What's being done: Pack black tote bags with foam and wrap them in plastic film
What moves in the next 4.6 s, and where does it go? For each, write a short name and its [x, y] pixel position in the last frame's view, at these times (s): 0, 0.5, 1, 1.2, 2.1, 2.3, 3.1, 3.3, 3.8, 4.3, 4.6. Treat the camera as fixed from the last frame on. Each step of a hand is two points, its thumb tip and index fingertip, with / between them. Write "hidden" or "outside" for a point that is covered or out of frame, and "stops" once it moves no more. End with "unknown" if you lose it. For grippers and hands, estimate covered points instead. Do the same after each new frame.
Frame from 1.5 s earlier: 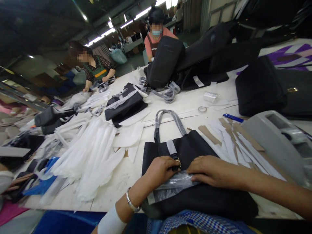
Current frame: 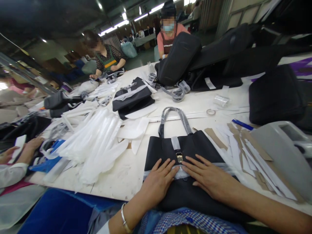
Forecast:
black tote bag: [185, 170] [184, 167] [181, 152] [181, 152] [181, 149] [181, 148] [180, 149] [181, 149] [180, 145] stops
left hand: [173, 179]/[181, 168] [169, 148]/[173, 143] [169, 110]/[170, 111] [172, 109]/[172, 112] [172, 109]/[172, 112] [170, 106]/[171, 107] [167, 111]/[171, 107] [172, 110]/[172, 106] [171, 108]/[171, 111] [168, 107]/[171, 107] [166, 104]/[167, 106]
right hand: [194, 182]/[181, 169] [184, 119]/[181, 117] [179, 107]/[178, 109] [181, 105]/[179, 106] [182, 101]/[179, 99] [181, 102]/[178, 101] [179, 108]/[176, 103] [179, 108]/[176, 105] [178, 105]/[175, 105] [178, 101]/[174, 98] [178, 93]/[180, 95]

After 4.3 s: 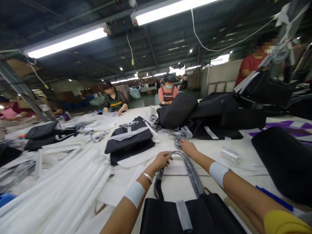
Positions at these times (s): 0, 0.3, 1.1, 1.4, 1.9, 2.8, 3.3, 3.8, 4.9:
black tote bag: [189, 218] [192, 225] outside outside outside outside outside outside outside
coiled plastic-wrapped shoulder strap: [179, 142] [183, 137] [176, 184] [175, 192] [188, 191] [204, 195] [203, 187] [196, 183] [188, 180]
left hand: [171, 155]/[174, 155] [170, 153]/[170, 155] [173, 167]/[174, 171] [167, 169]/[170, 170] [176, 176]/[177, 167] [190, 190]/[188, 179] [184, 186]/[186, 177] [182, 191]/[183, 182] [182, 190]/[181, 181]
right hand: [181, 148]/[177, 144] [183, 142]/[184, 143] [182, 178]/[178, 179] [174, 213]/[174, 203] [182, 195]/[181, 189] [200, 190]/[191, 186] [196, 195]/[188, 184] [190, 195]/[182, 182] outside/[256, 233]

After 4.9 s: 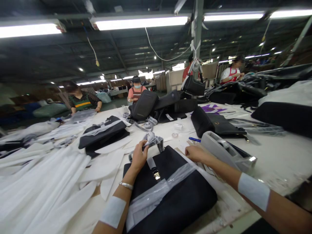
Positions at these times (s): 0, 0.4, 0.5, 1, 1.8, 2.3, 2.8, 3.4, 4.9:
black tote bag: [165, 185] [162, 180] [162, 180] [161, 180] [157, 176] [160, 185] [157, 177] [157, 173] [159, 178]
brown and white paper strip: [181, 153] [183, 148] [185, 146] [158, 149] [149, 144] [148, 143] [146, 142] [148, 142] [149, 145]
right hand: [189, 159]/[188, 158] [187, 151]/[188, 153] [187, 146]/[187, 148] [163, 149]/[165, 151] [151, 146]/[152, 147] [154, 148]/[155, 147] [152, 149]/[153, 146] [153, 144]/[152, 145] [152, 147]/[151, 145]

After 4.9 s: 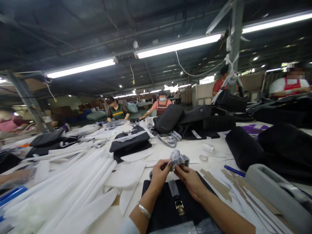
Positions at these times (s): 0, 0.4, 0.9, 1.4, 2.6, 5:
black tote bag: [181, 209] [180, 200] [177, 196] [180, 195] [192, 226] [188, 219]
right hand: [176, 167]/[174, 163] [175, 166]/[173, 164] [175, 166]/[173, 167] [177, 166]/[177, 165] [188, 175]/[185, 171] [229, 190]/[225, 187]

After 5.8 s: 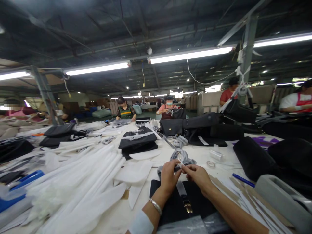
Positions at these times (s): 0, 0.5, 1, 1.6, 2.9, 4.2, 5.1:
black tote bag: [188, 209] [188, 206] [189, 208] [189, 216] [189, 226] [192, 226] [192, 222]
coiled plastic-wrapped shoulder strap: [180, 158] [183, 159] [181, 160] [186, 162] [175, 158] [177, 162] [177, 162]
left hand: [181, 170]/[180, 164] [184, 173]/[183, 166] [184, 171]/[182, 165] [187, 172]/[184, 165] [176, 159]/[174, 152] [165, 174]/[165, 177] [133, 174]/[136, 173]
right hand: [181, 165]/[183, 171] [186, 170]/[185, 175] [185, 172]/[184, 173] [189, 176]/[188, 173] [205, 163]/[201, 160] [209, 162]/[206, 158] [167, 172]/[164, 171]

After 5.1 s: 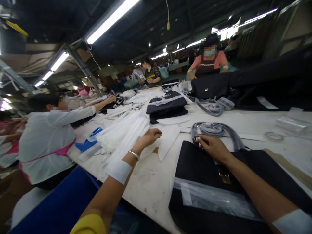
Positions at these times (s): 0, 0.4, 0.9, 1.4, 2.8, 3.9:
small brown tag: [156, 150] [155, 147] [152, 127] [201, 118] [220, 122] [226, 121]
rounded white foam piece: [152, 142] [148, 136] [135, 152] hidden hidden hidden
left hand: [160, 137]/[163, 135] [156, 153]/[158, 148] [154, 123]/[152, 126] [201, 111]/[193, 115] [217, 129]/[216, 131] [211, 123]/[208, 119]
right hand: [197, 139]/[193, 137] [197, 141]/[193, 138] [201, 138]/[197, 134] [203, 135]/[198, 128] [221, 127]/[219, 125] [227, 124]/[224, 121]

